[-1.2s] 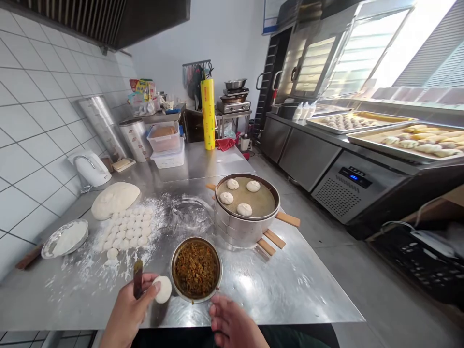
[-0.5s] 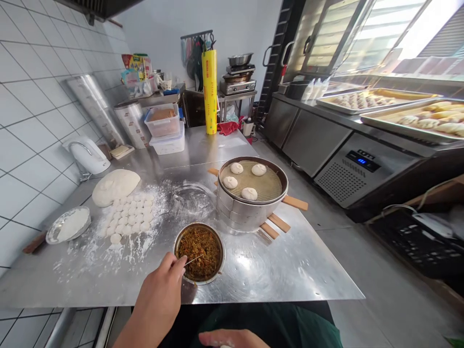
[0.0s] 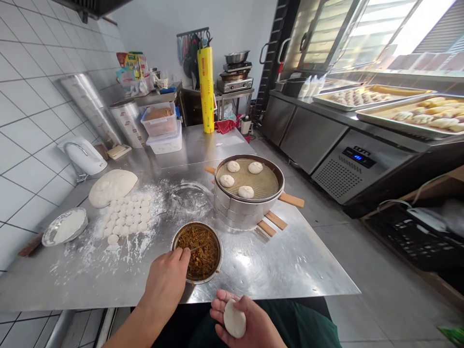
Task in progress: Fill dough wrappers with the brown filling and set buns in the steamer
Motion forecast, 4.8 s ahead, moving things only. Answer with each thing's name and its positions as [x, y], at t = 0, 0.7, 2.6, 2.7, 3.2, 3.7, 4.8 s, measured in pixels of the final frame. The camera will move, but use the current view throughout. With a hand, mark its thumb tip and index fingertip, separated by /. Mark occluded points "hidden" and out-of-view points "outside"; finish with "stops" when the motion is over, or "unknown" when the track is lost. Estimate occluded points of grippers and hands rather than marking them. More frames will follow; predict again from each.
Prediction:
metal filling spatula: [194, 250] [193, 273] hidden [200, 273] [184, 258] [194, 273] [185, 256]
round white dough wrapper: [234, 318] [245, 311] [227, 282] [233, 283] [239, 291] [240, 291] [243, 294]
left hand: [175, 263]/[188, 251] [190, 271]/[197, 272] unknown
right hand: [230, 297]/[220, 293] [241, 286]/[239, 288] [239, 261]/[226, 261] [238, 262]/[230, 258] [241, 269]/[236, 271] [240, 270]/[236, 273] [244, 274]/[240, 278]

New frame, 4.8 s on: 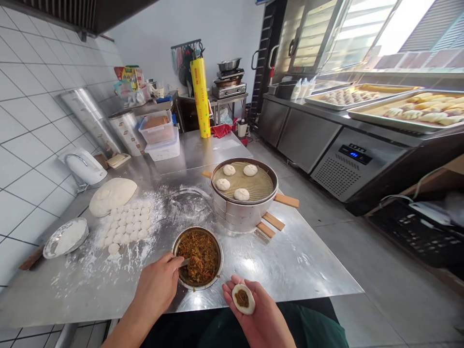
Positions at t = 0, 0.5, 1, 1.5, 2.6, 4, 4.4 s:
metal filling spatula: [185, 262] [192, 278] [202, 269] [210, 278] [190, 264] [207, 263] [207, 267]
round white dough wrapper: [243, 299] [244, 298] [218, 272] [220, 272] [241, 281] [249, 289] [239, 276]
left hand: [174, 266]/[185, 259] [185, 275]/[195, 273] [195, 273]/[201, 261] [194, 297]/[209, 279] [174, 272]/[186, 260] [198, 263]/[208, 261] [197, 271]/[206, 264]
right hand: [243, 278]/[240, 282] [245, 277]/[242, 281] [221, 254]/[217, 255] [226, 252]/[217, 253] [243, 263]/[236, 260] [250, 272]/[245, 269] [244, 260]/[237, 262]

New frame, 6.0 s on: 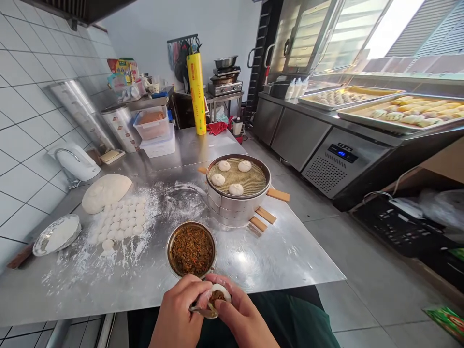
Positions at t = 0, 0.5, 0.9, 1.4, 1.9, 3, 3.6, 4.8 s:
metal filling spatula: [202, 311] [221, 330] [224, 330] [218, 323] [223, 333] [227, 332] [231, 331] [236, 331]
round white dough wrapper: [218, 298] [222, 298] [223, 300] [221, 296] [222, 291] [228, 290] [230, 290] [235, 294]
left hand: [206, 291]/[216, 292] [205, 301]/[219, 296] [204, 307]/[218, 304] [204, 294]/[217, 286] [206, 297]/[219, 294] [210, 298]/[222, 296] [211, 297]/[227, 291] [213, 297]/[230, 291]
right hand: [216, 294]/[210, 282] [218, 293]/[209, 272] [219, 296]/[210, 270] [220, 289]/[214, 302] [218, 288]/[213, 302] [223, 287]/[215, 301] [230, 287]/[219, 298] [234, 270]/[223, 293]

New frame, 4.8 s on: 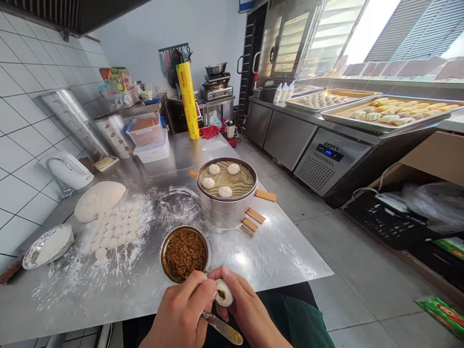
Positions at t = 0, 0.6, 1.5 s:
metal filling spatula: [223, 329] [222, 332] [215, 335]

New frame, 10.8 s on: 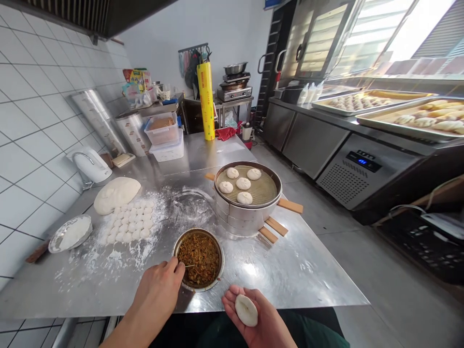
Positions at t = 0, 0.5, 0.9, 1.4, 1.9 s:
metal filling spatula: [188, 267] [188, 278] [191, 278] [207, 262] [200, 277]
round white dough wrapper: [246, 309] [233, 299] [243, 295] [216, 270] [219, 271]
left hand: [169, 278]/[181, 275] [179, 279]/[184, 286] [185, 275]/[191, 276] [187, 281]/[201, 265] [181, 292]/[199, 277]
right hand: [245, 282]/[238, 289] [231, 277]/[221, 277] [241, 273]/[236, 276] [223, 250]/[215, 249] [227, 253]/[218, 253]

